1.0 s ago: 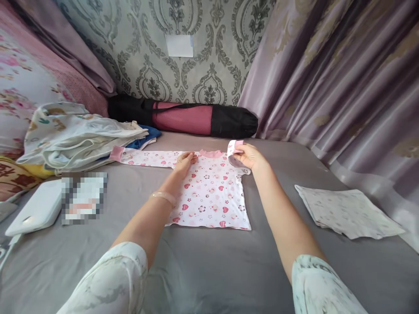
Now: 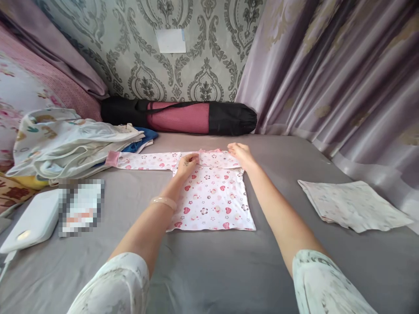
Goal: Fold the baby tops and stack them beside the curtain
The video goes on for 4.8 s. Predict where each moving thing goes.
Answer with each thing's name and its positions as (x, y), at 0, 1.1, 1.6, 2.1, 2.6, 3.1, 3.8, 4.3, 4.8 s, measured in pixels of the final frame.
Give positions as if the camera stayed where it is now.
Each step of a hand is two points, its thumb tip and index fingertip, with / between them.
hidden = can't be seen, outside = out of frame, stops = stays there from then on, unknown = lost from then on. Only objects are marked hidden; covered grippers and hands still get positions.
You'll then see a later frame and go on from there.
left hand: (198, 159)/(199, 155) (190, 159)/(191, 152) (191, 160)/(191, 154) (197, 157)/(195, 151) (200, 161)/(198, 154) (203, 160)/(195, 154) (197, 156)/(194, 152) (198, 162)/(194, 154) (126, 155)/(115, 152)

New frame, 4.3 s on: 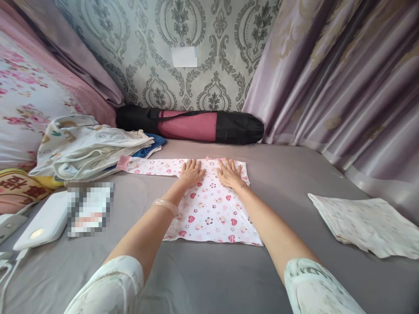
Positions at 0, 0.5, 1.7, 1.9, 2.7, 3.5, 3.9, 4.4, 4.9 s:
left hand: (204, 169)/(200, 162) (136, 160)/(126, 157) unknown
right hand: (218, 168)/(220, 161) (194, 170)/(196, 161) (183, 168)/(186, 161) (184, 167)/(186, 163) (235, 160)/(225, 161) (234, 162)/(233, 160) (240, 166)/(237, 166) (242, 168)/(241, 167) (234, 165)/(231, 157)

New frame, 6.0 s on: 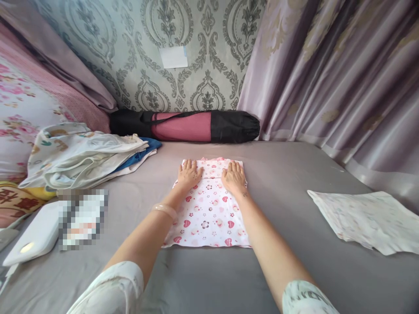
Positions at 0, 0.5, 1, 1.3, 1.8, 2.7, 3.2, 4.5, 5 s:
white baby top with pink hearts: (209, 202) (209, 202) (209, 202) (209, 202) (209, 202) (208, 209) (208, 188) (212, 174) (210, 174)
left hand: (202, 168)/(195, 161) (208, 170)/(207, 162) (204, 168)/(200, 162) (196, 168)/(192, 161) unknown
right hand: (225, 170)/(231, 163) (212, 171)/(209, 163) (219, 168)/(222, 160) (228, 168)/(232, 161) (250, 177)/(248, 171) (256, 249)/(245, 227) (249, 193)/(251, 199) (240, 164)/(244, 167) (243, 172)/(246, 172)

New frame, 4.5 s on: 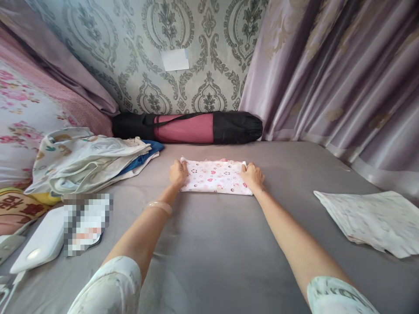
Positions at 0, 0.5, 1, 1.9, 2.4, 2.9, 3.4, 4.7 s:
left hand: (184, 161)/(183, 165) (182, 176)/(180, 171) (192, 177)/(190, 173) (208, 173)/(202, 165) (197, 173)/(190, 165) (195, 172)/(189, 164) (200, 172)/(195, 163) (207, 173)/(205, 167)
right hand: (244, 166)/(247, 169) (247, 173)/(250, 174) (244, 174)/(244, 170) (216, 175)/(218, 165) (232, 172)/(236, 163) (229, 172)/(233, 163) (223, 171)/(225, 162) (210, 173)/(210, 165)

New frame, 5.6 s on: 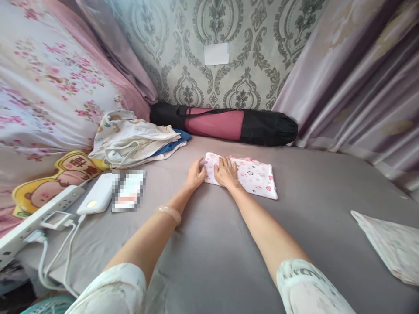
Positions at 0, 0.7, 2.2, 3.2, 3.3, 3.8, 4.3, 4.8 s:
left hand: (204, 167)/(204, 157) (200, 167)/(202, 157) (216, 174)/(215, 164) (215, 174)/(214, 164) (215, 173)/(215, 164) (216, 170)/(215, 163) (236, 168)/(237, 161) (229, 169)/(228, 162)
right hand: (216, 164)/(220, 157) (211, 162)/(213, 156) (232, 167)/(235, 159) (251, 170)/(257, 163) (254, 171)/(261, 165) (258, 172)/(262, 165) (243, 167)/(242, 160) (251, 171)/(254, 163)

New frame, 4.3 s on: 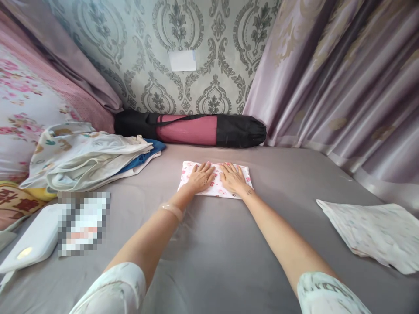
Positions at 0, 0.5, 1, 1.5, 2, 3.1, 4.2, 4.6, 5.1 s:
white baby top with pink hearts: (215, 180) (215, 180) (215, 180) (217, 182) (217, 180) (221, 207) (217, 206) stops
left hand: (214, 175)/(215, 168) (208, 177)/(206, 169) (217, 187)/(215, 177) (198, 168)/(202, 165) (196, 169)/(197, 165) (182, 210)/(191, 207) (218, 211)/(216, 197) (218, 199)/(218, 188) (198, 197)/(195, 187)
right hand: (222, 173)/(220, 165) (229, 176)/(232, 167) (224, 183)/(222, 175) (237, 170)/(238, 166) (239, 172)/(240, 169) (269, 221)/(250, 216) (223, 211)/(219, 196) (221, 201)/(217, 188) (243, 199)/(244, 189)

